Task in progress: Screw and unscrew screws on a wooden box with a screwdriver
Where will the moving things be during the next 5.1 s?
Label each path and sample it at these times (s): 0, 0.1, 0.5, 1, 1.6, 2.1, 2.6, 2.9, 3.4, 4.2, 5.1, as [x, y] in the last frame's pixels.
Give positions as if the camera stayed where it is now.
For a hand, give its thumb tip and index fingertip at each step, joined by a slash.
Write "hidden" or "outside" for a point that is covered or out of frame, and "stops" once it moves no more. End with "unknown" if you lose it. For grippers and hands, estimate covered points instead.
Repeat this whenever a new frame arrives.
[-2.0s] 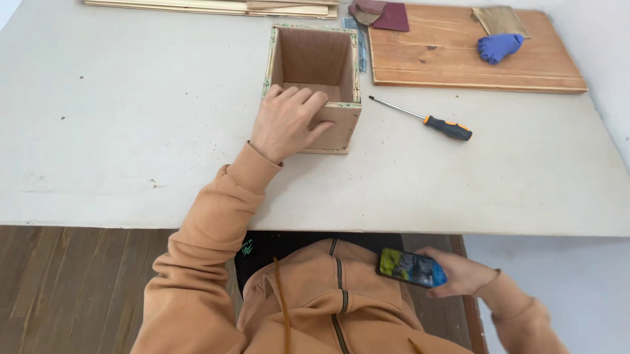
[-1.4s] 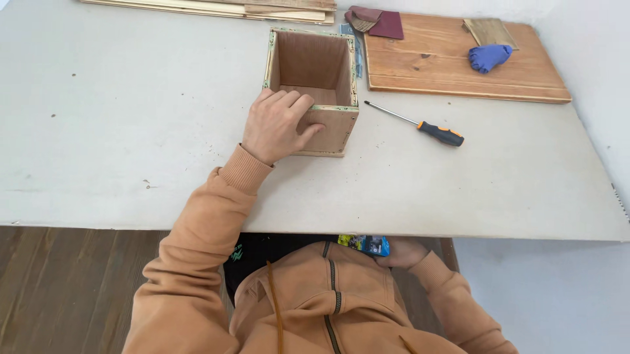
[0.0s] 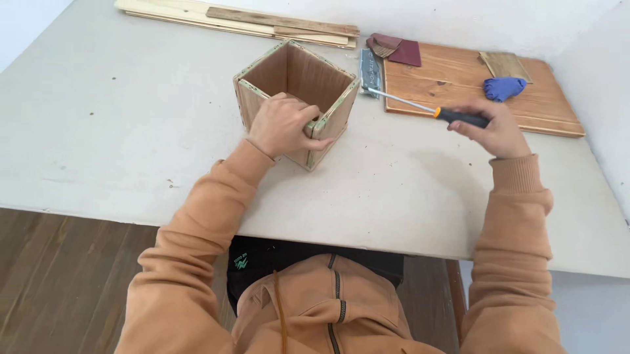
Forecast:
open wooden box: [297, 101] [291, 98] [287, 92] [288, 91] [283, 91] [279, 91] [275, 87] stops
black and orange screwdriver: [431, 111] [426, 108] [403, 125] [404, 124] [398, 123] [391, 126] [384, 127] [386, 125] [384, 127] [388, 121] [388, 121]
small dark screw: hidden hidden hidden [334, 112] [334, 112] [324, 111] [318, 108] stops
left hand: [330, 139]/[311, 119] [336, 131]/[313, 117] [334, 114]/[320, 109] [335, 114]/[321, 110] [328, 112]/[312, 108] [322, 112]/[308, 108] [316, 109]/[302, 105] stops
right hand: [448, 127]/[447, 108] [440, 122]/[440, 100] [416, 137]/[418, 121] [433, 124]/[428, 112] [432, 117]/[424, 122] [428, 120]/[419, 132] [414, 130]/[410, 134] [411, 134]/[412, 125] [427, 122]/[418, 122] [428, 122]/[433, 106] [433, 121]/[431, 109]

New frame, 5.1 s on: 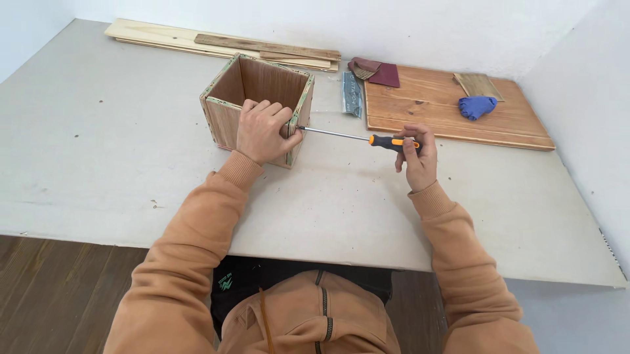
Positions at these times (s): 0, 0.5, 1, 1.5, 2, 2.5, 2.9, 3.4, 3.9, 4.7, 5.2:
black and orange screwdriver: [365, 140] [366, 140] [367, 137] [366, 140] [368, 137] [367, 137] [369, 133] [367, 139] [420, 111] [453, 99] [371, 148]
small dark screw: [299, 128] [300, 127] [300, 127] [301, 127] [301, 127] [300, 127] [300, 127] [299, 127] [334, 132] [377, 139] [369, 133]
left hand: [297, 130]/[286, 125] [297, 128]/[286, 124] [297, 128]/[285, 124] [298, 128]/[286, 124] [298, 128]/[286, 124] [297, 128]/[285, 124] [297, 128]/[286, 124] [298, 128]/[294, 113] [308, 130]/[310, 127] [370, 140]/[371, 139] [283, 113]/[274, 114]
right hand: [409, 138]/[407, 127] [397, 145]/[414, 122] [397, 145]/[411, 127] [404, 139]/[410, 127] [401, 142]/[406, 127] [407, 135]/[404, 132] [399, 144]/[411, 124] [406, 136]/[410, 126] [452, 121]/[452, 115] [470, 124]/[461, 118] [390, 158]/[390, 150]

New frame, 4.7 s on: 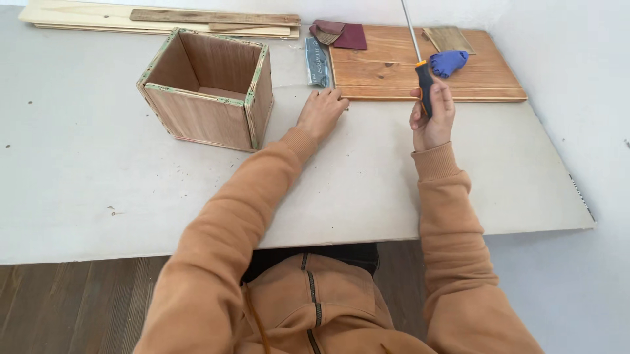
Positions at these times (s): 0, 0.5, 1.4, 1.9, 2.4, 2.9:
black and orange screwdriver: [418, 57] [338, 121] [325, 134] stops
left hand: [339, 111]/[339, 110] [231, 93]/[224, 95] [260, 106]/[222, 108] [258, 104]/[224, 107] [259, 105]/[243, 102] [258, 105]/[243, 102]
right hand: [437, 84]/[428, 77] [358, 129]/[358, 120] [344, 143]/[346, 131] [346, 139]/[347, 130] stops

